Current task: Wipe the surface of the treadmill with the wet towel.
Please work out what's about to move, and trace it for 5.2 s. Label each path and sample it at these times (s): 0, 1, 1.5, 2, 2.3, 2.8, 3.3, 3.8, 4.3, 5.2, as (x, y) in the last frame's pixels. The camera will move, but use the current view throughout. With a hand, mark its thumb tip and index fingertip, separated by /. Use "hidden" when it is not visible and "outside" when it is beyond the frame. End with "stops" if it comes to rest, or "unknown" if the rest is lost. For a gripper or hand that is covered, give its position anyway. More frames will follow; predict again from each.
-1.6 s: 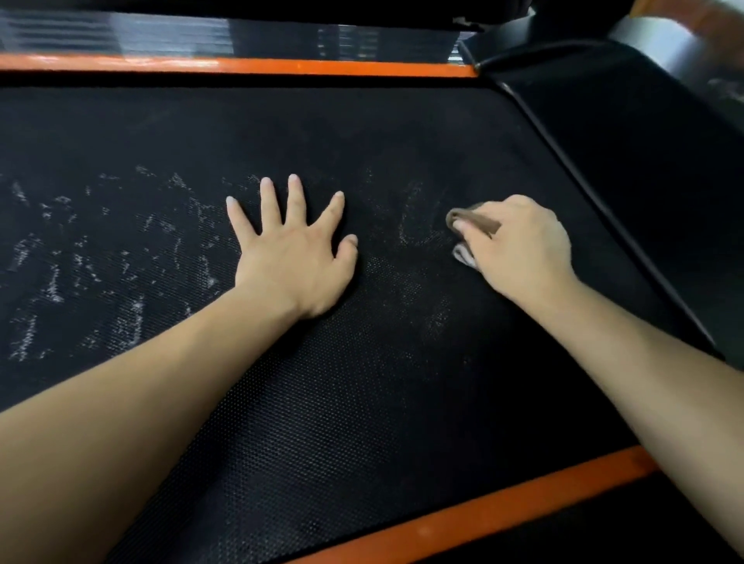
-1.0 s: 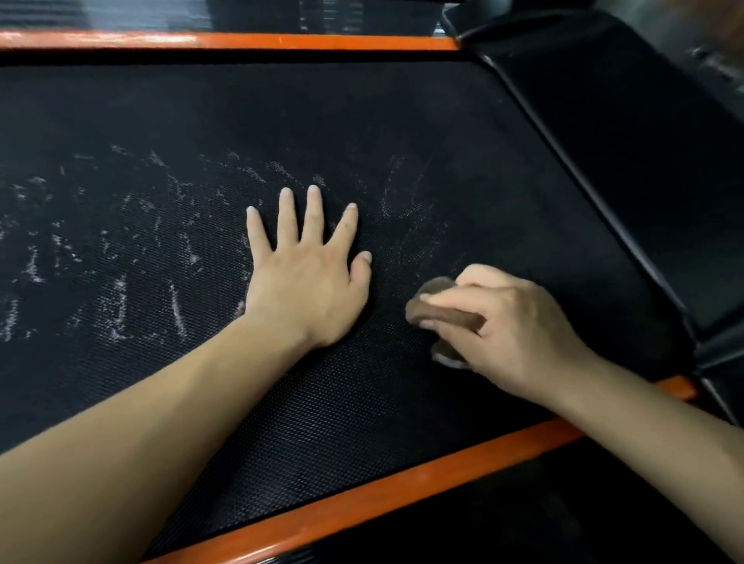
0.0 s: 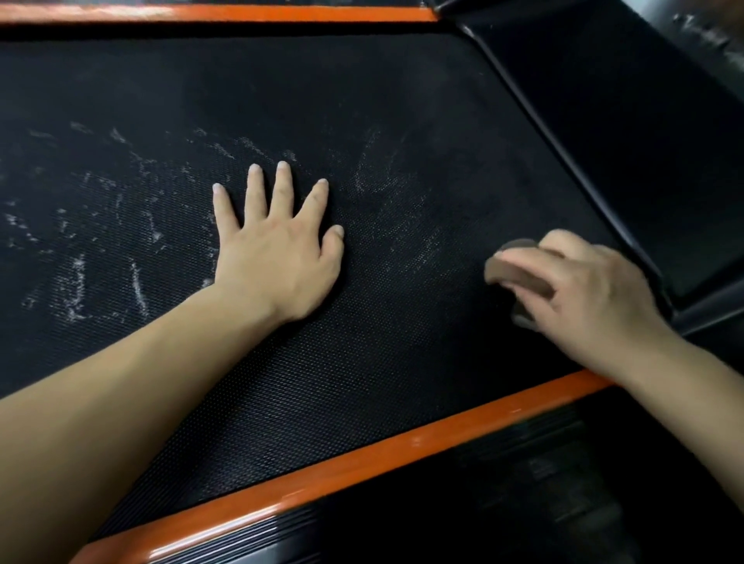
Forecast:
brown towel with white trim: (522, 283) (444, 143) (444, 93) (394, 83) (416, 44) (386, 33) (405, 49) (446, 44) (468, 66) (527, 147)
left hand: (334, 224)/(318, 176) (373, 202)/(357, 156) (374, 200)/(356, 154) (369, 163)/(342, 119) (369, 162)/(342, 117) (370, 159)/(343, 112) (370, 157)/(342, 109) (370, 158)/(341, 111) (371, 159)/(342, 116) (384, 263)/(364, 209)
right hand: (501, 279)/(497, 258) (429, 135)/(432, 133) (426, 84)/(439, 94) (378, 81)/(390, 91) (399, 40)/(415, 53) (371, 31)/(385, 46) (395, 51)/(408, 66) (440, 38)/(452, 56) (457, 59)/(471, 80) (518, 142)/(530, 167)

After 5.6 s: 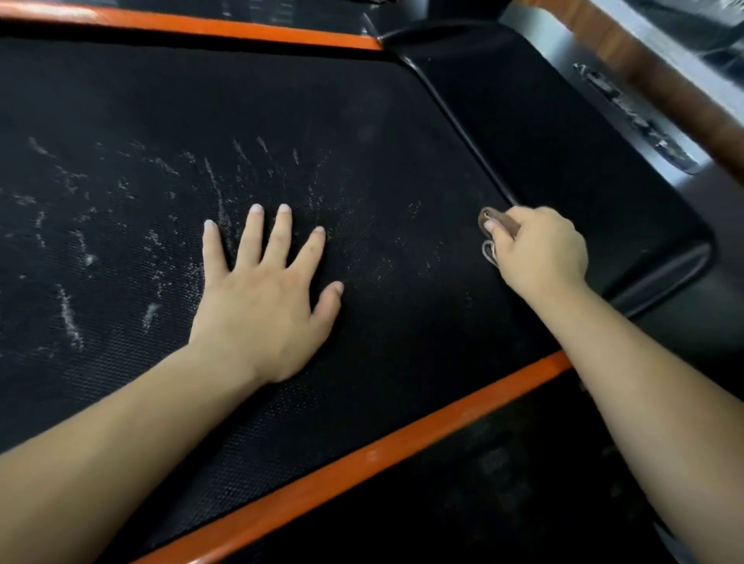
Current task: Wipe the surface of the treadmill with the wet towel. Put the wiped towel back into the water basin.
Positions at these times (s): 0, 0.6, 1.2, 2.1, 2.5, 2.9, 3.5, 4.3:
brown towel with white trim: (500, 227) (387, 361) outside hidden hidden hidden hidden hidden
left hand: (338, 279)/(316, 226) (275, 317)/(273, 267) outside unknown
right hand: (493, 219)/(502, 237) (358, 346)/(360, 335) outside unknown

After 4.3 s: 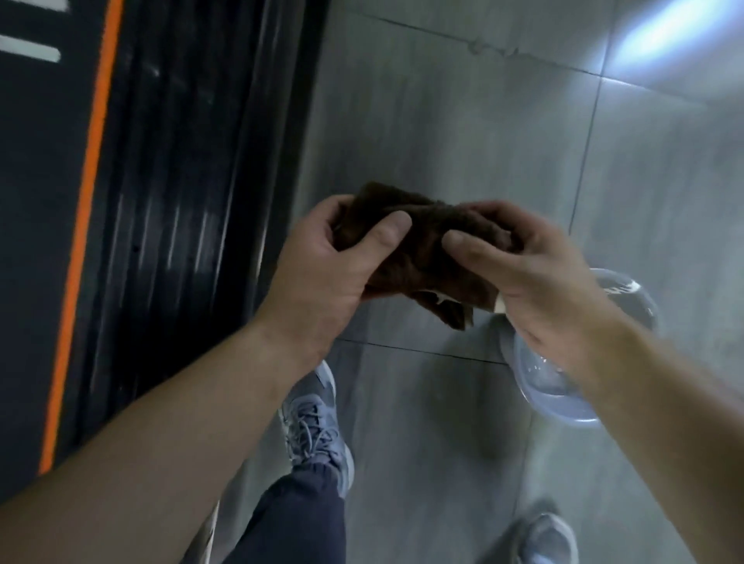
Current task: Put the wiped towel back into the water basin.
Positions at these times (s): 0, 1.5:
brown towel with white trim: (424, 250) (652, 373)
left hand: (400, 220)/(390, 213) (639, 357)/(626, 356)
right hand: (446, 240)/(451, 221) (684, 368)/(692, 356)

